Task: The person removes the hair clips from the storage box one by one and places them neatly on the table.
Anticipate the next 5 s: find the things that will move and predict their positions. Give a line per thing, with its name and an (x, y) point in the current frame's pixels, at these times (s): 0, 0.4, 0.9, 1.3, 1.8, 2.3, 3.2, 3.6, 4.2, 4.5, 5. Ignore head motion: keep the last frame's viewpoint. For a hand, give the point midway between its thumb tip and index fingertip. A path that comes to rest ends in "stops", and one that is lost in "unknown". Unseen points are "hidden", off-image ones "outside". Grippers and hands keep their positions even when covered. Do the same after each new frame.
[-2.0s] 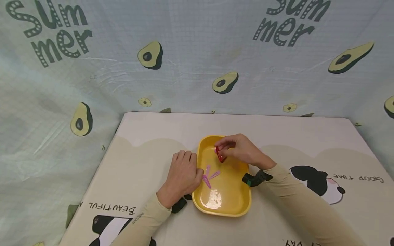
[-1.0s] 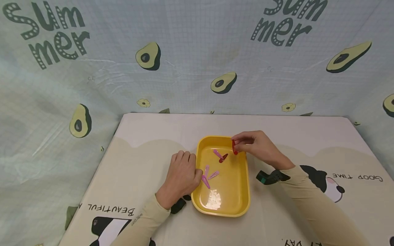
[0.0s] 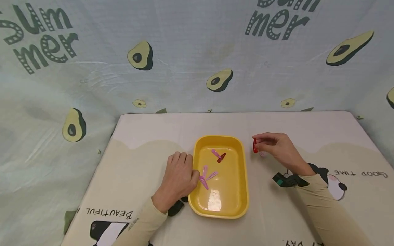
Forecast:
red hair clip: (255, 146) (263, 146) (266, 148) (266, 149) (265, 150) stops
right hand: (252, 142) (260, 142) (263, 145) (263, 147) (263, 147) (262, 148) (264, 146) (262, 145) (255, 142) (251, 141) (242, 142)

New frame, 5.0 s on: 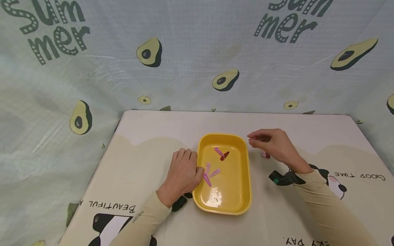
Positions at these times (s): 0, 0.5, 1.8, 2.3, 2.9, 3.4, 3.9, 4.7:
right hand: (246, 141) (234, 142) (207, 162) (207, 169) (208, 172) (209, 171) (209, 169) (207, 167)

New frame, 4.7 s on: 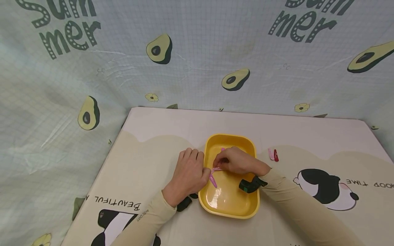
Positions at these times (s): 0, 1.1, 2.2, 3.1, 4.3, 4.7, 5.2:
light pink hair clip: (217, 169) (220, 165) (224, 161) (238, 152) (265, 149) (273, 151) (281, 153)
right hand: (214, 167) (215, 163) (220, 157) (234, 149) (260, 146) (268, 147) (278, 148)

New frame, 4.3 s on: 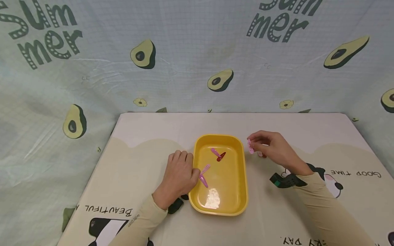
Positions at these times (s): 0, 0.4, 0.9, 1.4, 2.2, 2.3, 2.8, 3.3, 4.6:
light pink hair clip: (251, 146) (258, 148) (266, 149) (272, 150) (270, 151) (269, 151) (269, 151) (269, 152) hidden
right hand: (246, 144) (254, 144) (264, 145) (269, 146) (267, 148) (267, 147) (267, 149) (267, 148) (241, 140)

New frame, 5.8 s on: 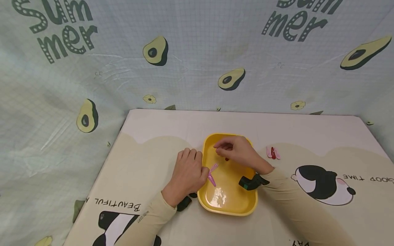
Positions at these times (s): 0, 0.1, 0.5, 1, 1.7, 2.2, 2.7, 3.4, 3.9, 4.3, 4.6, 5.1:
light pink hair clip: (214, 168) (214, 168) (214, 168) (214, 168) (213, 169) (212, 169) (212, 168) (212, 167) (213, 165) (213, 162) (213, 161) (213, 156)
right hand: (214, 150) (211, 151) (209, 156) (209, 163) (209, 164) (211, 166) (211, 166) (210, 167) (210, 165) (210, 161) (210, 160) (210, 155)

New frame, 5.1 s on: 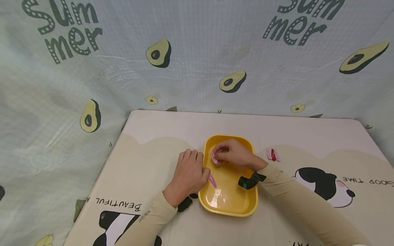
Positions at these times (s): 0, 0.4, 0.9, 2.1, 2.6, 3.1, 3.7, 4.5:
light pink hair clip: (214, 157) (216, 155) (222, 154) (254, 147) (262, 146) (267, 146) (272, 147) (280, 149)
right hand: (211, 156) (214, 154) (219, 151) (250, 145) (259, 144) (265, 144) (270, 145) (278, 146)

